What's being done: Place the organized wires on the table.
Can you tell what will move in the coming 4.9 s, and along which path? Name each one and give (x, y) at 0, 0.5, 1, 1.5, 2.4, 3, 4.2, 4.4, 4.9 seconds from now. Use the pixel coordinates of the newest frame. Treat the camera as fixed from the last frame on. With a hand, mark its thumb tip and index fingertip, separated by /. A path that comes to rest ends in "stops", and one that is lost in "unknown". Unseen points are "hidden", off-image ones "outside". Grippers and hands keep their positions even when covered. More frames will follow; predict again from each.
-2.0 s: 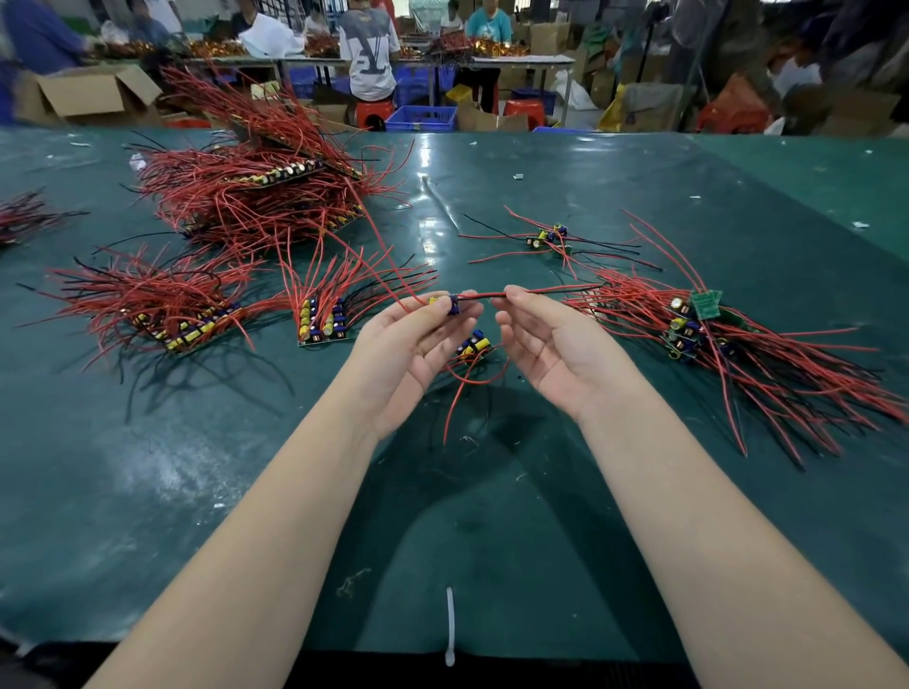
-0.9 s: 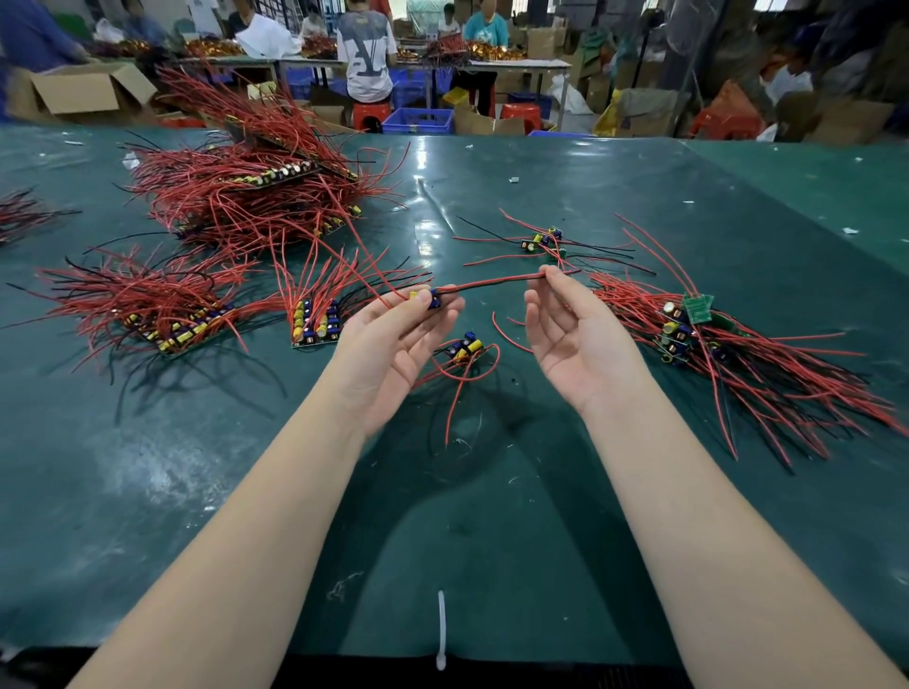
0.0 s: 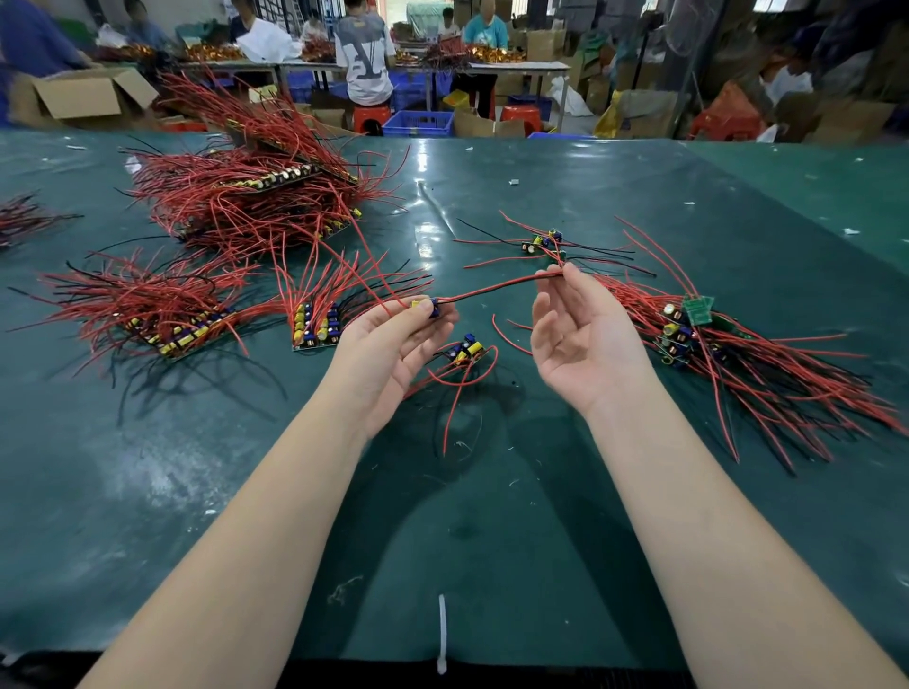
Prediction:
small circuit board with red and black wires: (428, 307) (429, 302) (448, 313) (450, 318) (454, 345) (444, 335) (450, 330) (454, 330) (462, 324)
left hand: (429, 307)/(430, 303) (431, 303)/(431, 296) (447, 316)/(448, 306) (448, 314)/(448, 308) (462, 323)/(470, 325) (446, 315)/(458, 314) (450, 317)/(462, 308) (450, 318)/(463, 311) (459, 326)/(464, 311)
right hand: (554, 267)/(542, 273) (497, 296)/(491, 295) (483, 307)/(482, 306) (477, 303)/(482, 305) (471, 306)/(472, 290) (467, 311)/(470, 305) (477, 312)/(494, 297) (476, 309)/(495, 291) (476, 314)/(478, 303)

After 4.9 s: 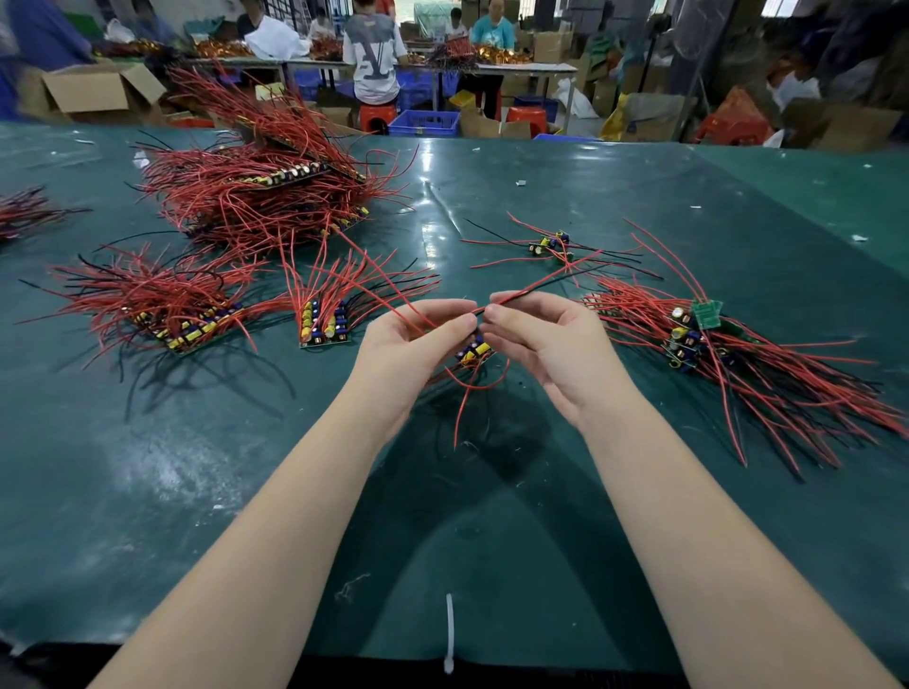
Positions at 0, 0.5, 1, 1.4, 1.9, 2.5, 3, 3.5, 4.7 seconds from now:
small circuit board with red and black wires: (473, 322) (484, 332) (483, 328) (462, 311) (463, 316) (473, 310) (480, 310) (472, 313) (480, 296)
left hand: (470, 325)/(475, 310) (480, 336)/(484, 323) (472, 332)/(477, 318) (452, 309)/(461, 298) (455, 315)/(461, 305) (444, 299)/(471, 293) (467, 322)/(469, 300) (451, 305)/(446, 291) (448, 303)/(454, 290)
right hand: (487, 313)/(489, 302) (488, 329)/(500, 315) (487, 324)/(493, 316) (500, 289)/(491, 293) (561, 267)/(540, 266) (466, 322)/(472, 308) (483, 308)/(479, 308) (469, 312)/(467, 317) (475, 301)/(471, 296)

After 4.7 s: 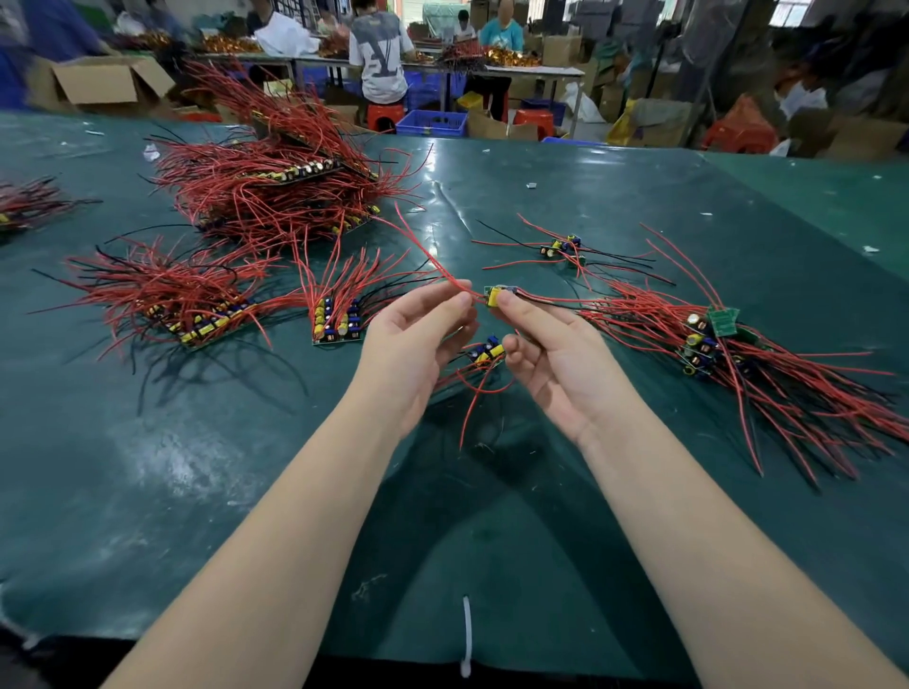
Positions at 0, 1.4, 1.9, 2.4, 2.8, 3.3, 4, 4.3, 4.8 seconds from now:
small circuit board with red and black wires: (500, 296) (498, 301) (494, 300) (489, 306) (485, 309) (485, 309) (484, 311) (498, 306) (505, 305)
left hand: (467, 302)/(473, 288) (467, 300)/(462, 294) (451, 294)/(460, 286) (443, 292)/(450, 286) (424, 284)/(440, 279) (411, 288)/(413, 274) (369, 279)/(372, 264) (365, 273)/(380, 267) (358, 267)/(380, 263)
right hand: (495, 300)/(491, 295) (494, 300)/(497, 306) (488, 306)/(484, 306) (484, 308)/(484, 304) (478, 314)/(482, 305) (479, 310)/(481, 305) (479, 314)/(482, 309) (494, 308)/(495, 305) (504, 306)/(503, 301)

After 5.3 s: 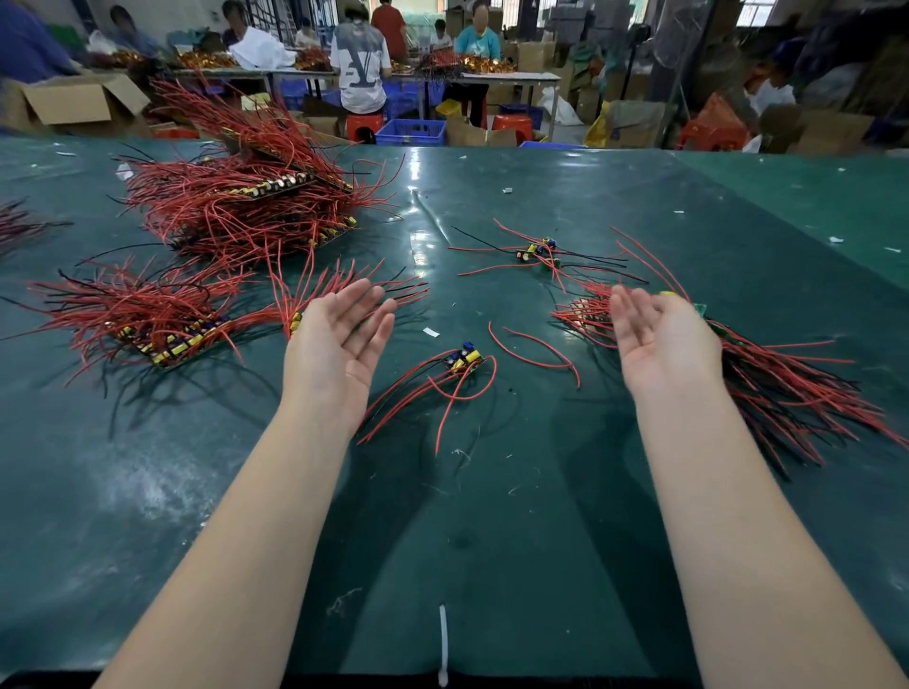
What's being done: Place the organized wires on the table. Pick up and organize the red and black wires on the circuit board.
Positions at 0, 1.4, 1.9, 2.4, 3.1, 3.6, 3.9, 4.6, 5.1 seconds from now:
small circuit board with red and black wires: (668, 297) hidden hidden hidden hidden hidden (622, 358) stops
small circuit board with red and black wires: (470, 352) (462, 345) (495, 328) (515, 306) (461, 321) (475, 330) (484, 333) (484, 337) (488, 330)
small circuit board with red and black wires: (457, 361) (448, 353) (480, 337) (497, 313) (447, 327) (461, 333) (468, 337) (473, 343) (468, 333)
left hand: (338, 300)/(370, 285) (424, 344)/(439, 348) (444, 332)/(466, 336) (416, 294)/(439, 288) (440, 331)/(437, 320) (454, 338)/(450, 326) (462, 340)/(468, 330) (471, 343)/(477, 336) (459, 334)/(470, 334)
right hand: (641, 304)/(640, 296) (664, 323)/(647, 306) (587, 278)/(580, 284) (514, 312)/(510, 312) (570, 339)/(560, 339) (528, 307)/(520, 327) (475, 336)/(474, 331) (474, 339)/(473, 344) (487, 328)/(463, 333)

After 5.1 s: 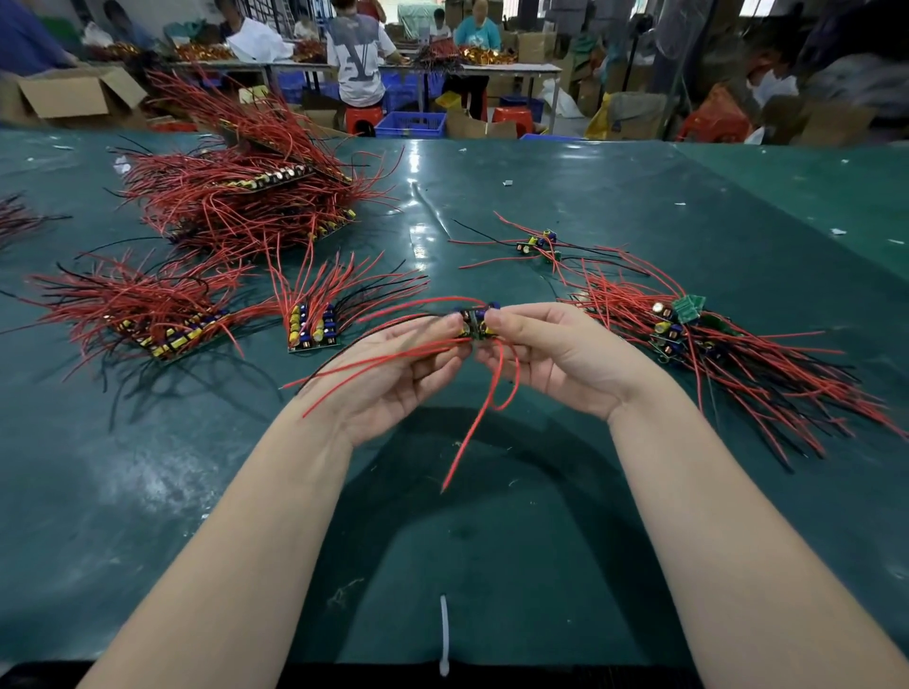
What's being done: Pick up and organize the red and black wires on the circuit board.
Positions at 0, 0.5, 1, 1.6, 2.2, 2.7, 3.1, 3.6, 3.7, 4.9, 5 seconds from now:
small circuit board with red and black wires: (487, 321) (497, 308) (478, 330) (461, 344) (487, 320) (467, 308) (457, 305) (464, 308) (455, 317) stops
small circuit board with red and black wires: (467, 324) (414, 329) hidden hidden hidden hidden (437, 342) stops
left hand: (459, 325)/(470, 325) (413, 340)/(412, 318) (457, 321)/(467, 309) (449, 325)/(456, 326) (447, 332)/(467, 309) (452, 307)/(462, 298) (427, 297)/(436, 297) (434, 290)/(443, 299) (441, 300)/(439, 310) (429, 301)/(431, 281) (428, 301)/(431, 283)
right hand: (487, 319)/(462, 324) (489, 302)/(480, 305) (465, 323)/(459, 329) (447, 360)/(446, 353) (482, 305)/(490, 306) (466, 307)/(469, 302) (470, 300)/(464, 297) (477, 306)/(470, 302) (469, 314)/(462, 308) (462, 316)/(460, 307) (458, 321)/(455, 312)

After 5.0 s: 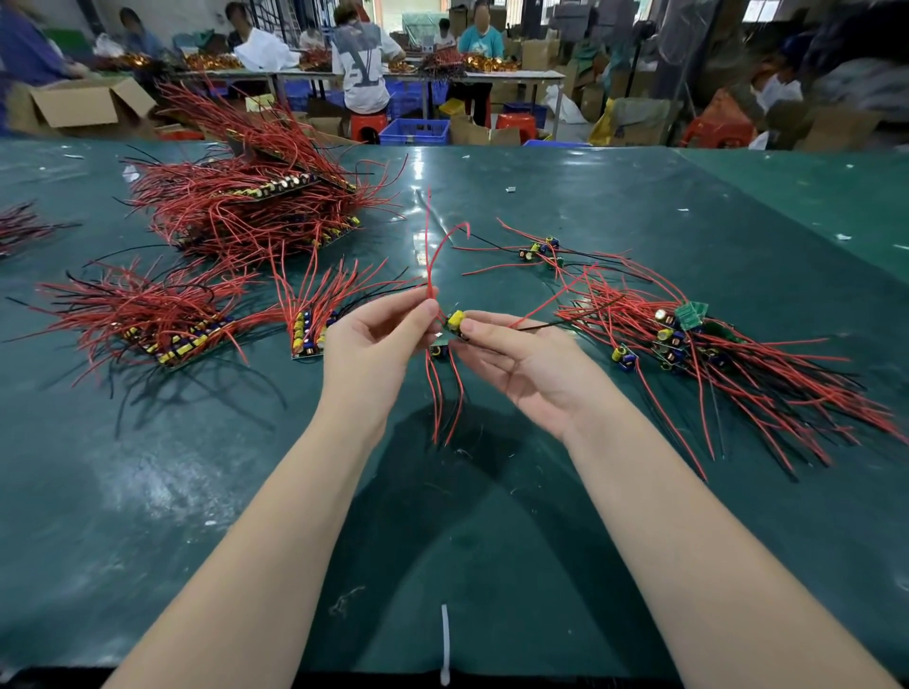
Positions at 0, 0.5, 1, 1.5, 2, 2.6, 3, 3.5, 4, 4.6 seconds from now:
small circuit board with red and black wires: (457, 322) (461, 327) (461, 333) (470, 326) (476, 327) (476, 329) (475, 331) (478, 324) (488, 326) (488, 318)
left hand: (431, 309)/(434, 291) (418, 304)/(427, 308) (388, 307)/(394, 303) (370, 294)/(372, 288) (352, 291)/(368, 296) (329, 308)/(357, 315) (340, 308)/(365, 317) (336, 308)/(362, 303) (363, 296)/(382, 284) (385, 306)/(404, 308)
right hand: (461, 329)/(458, 320) (462, 336)/(468, 322) (459, 347)/(464, 327) (472, 337)/(474, 321) (476, 337)/(479, 322) (477, 341)/(478, 324) (474, 341)/(476, 325) (480, 335)/(483, 320) (489, 334)/(490, 324) (486, 325)/(490, 315)

